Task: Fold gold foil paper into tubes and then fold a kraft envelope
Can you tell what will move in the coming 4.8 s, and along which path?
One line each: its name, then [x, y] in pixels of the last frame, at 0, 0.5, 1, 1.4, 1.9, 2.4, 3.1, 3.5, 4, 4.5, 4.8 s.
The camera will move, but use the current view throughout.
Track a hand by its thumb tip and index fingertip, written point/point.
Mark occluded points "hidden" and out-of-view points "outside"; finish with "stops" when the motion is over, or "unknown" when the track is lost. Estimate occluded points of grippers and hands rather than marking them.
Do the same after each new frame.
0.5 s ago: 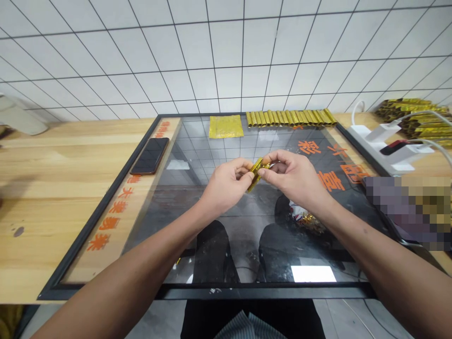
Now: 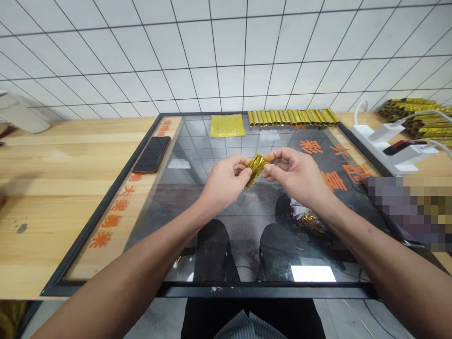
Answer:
folded gold foil strip: [255, 169] [255, 169] [254, 171] [254, 172] [256, 171] [257, 171] [258, 171] [255, 170] [253, 166] [253, 156] [258, 152]
left hand: [251, 173]/[255, 171] [251, 173]/[255, 172] [249, 170]/[254, 177] [251, 169]/[254, 176] [252, 173]/[256, 177] [252, 173]/[258, 177] [253, 178]/[258, 178] [255, 178]/[260, 172] [261, 176]/[260, 159] [252, 158]/[237, 141] [247, 154]/[236, 153]
right hand: [262, 167]/[266, 163] [261, 167]/[264, 163] [262, 169]/[263, 171] [261, 170]/[261, 172] [261, 171]/[261, 172] [263, 168]/[266, 172] [265, 169]/[268, 171] [262, 165]/[268, 164] [264, 160]/[266, 154] [267, 156]/[268, 152] [268, 155]/[271, 151]

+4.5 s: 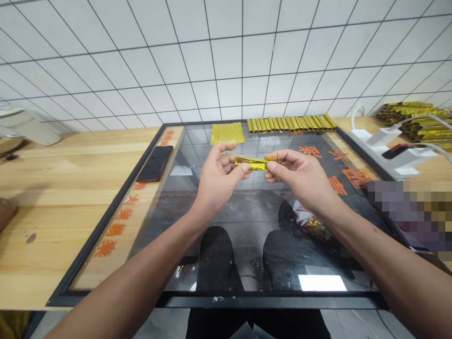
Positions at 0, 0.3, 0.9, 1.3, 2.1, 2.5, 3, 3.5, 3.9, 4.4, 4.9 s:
folded gold foil strip: [252, 164] [256, 160] [256, 161] [256, 162] [255, 163] [255, 164] [257, 163] [257, 163] [257, 163] [262, 165] [261, 167]
left hand: [251, 166]/[236, 149] [246, 162]/[235, 161] [247, 166]/[243, 164] [248, 166]/[242, 162] [247, 164]/[242, 156] [248, 165]/[242, 158] [242, 161]/[237, 153] [244, 159]/[235, 162] [244, 160]/[235, 162] [249, 163]/[241, 166] [252, 165]/[243, 169]

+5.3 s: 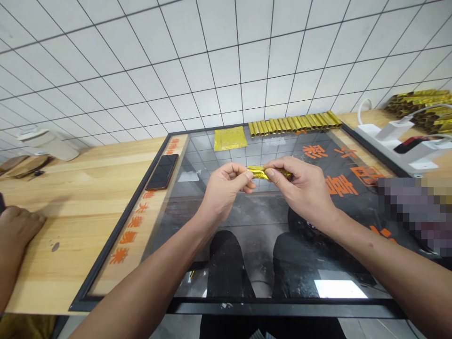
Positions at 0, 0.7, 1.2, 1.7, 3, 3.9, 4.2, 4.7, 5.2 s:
left hand: [257, 173]/[249, 176] [258, 176]/[250, 179] [257, 175]/[249, 176] [257, 176]/[250, 178] [259, 180]/[252, 183] [253, 173]/[250, 170] [251, 167]/[246, 166] stops
right hand: [269, 170]/[264, 174] [270, 171]/[266, 175] [271, 169]/[267, 172] [270, 170]/[266, 174] [267, 176]/[263, 181] [261, 181]/[258, 176] [261, 179]/[260, 169] [260, 175]/[263, 166] [262, 173]/[265, 166]

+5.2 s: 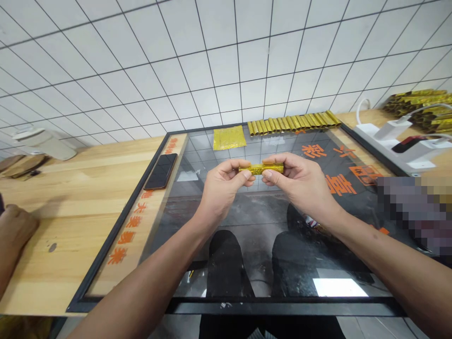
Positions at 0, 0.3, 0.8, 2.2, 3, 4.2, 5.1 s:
left hand: [256, 171]/[249, 164] [253, 169]/[247, 164] [251, 167]/[245, 164] [250, 165]/[242, 165] [248, 166]/[242, 157] [251, 166]/[248, 162] [254, 173]/[254, 170]

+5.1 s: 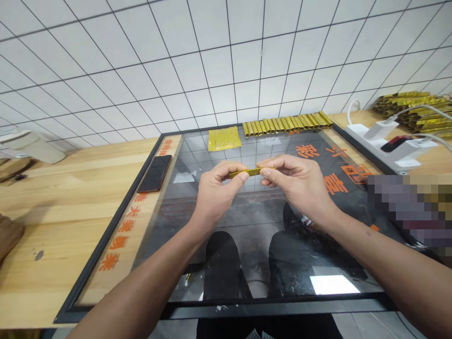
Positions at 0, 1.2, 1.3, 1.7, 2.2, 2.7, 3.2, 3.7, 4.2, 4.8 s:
left hand: [248, 174]/[248, 171] [248, 176]/[249, 175] [247, 175]/[244, 167] [243, 170]/[242, 171] [244, 171]/[244, 173] [252, 178]/[252, 178] [251, 176]/[248, 178] [244, 168]/[239, 176] [247, 171]/[242, 164] [247, 169]/[244, 169]
right hand: [259, 170]/[260, 169] [257, 173]/[260, 175] [260, 170]/[262, 172] [257, 171]/[260, 169] [259, 173]/[261, 174] [255, 176]/[259, 182] [258, 172]/[262, 175] [261, 166]/[265, 171] [259, 171]/[261, 155] [260, 168]/[261, 166]

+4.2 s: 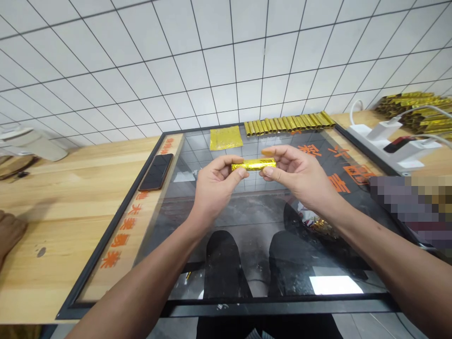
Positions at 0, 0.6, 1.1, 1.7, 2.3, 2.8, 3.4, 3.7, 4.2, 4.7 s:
folded gold foil strip: [254, 165] [255, 168] [255, 173] [255, 173] [254, 165] [255, 167] [255, 174] [256, 171] [255, 166] [254, 164]
left hand: [250, 170]/[244, 163] [249, 168]/[246, 168] [254, 175]/[252, 174] [251, 171]/[247, 172] [249, 170]/[244, 163] [249, 167]/[248, 165] [253, 176]/[255, 177] [252, 172]/[251, 170] [246, 165]/[244, 160] [247, 167]/[242, 158]
right hand: [262, 170]/[263, 154] [263, 168]/[263, 165] [256, 173]/[258, 172] [259, 172]/[260, 172] [261, 168]/[263, 159] [263, 167]/[263, 164] [256, 175]/[256, 175] [258, 171]/[259, 171] [267, 160]/[266, 164] [261, 168]/[262, 157]

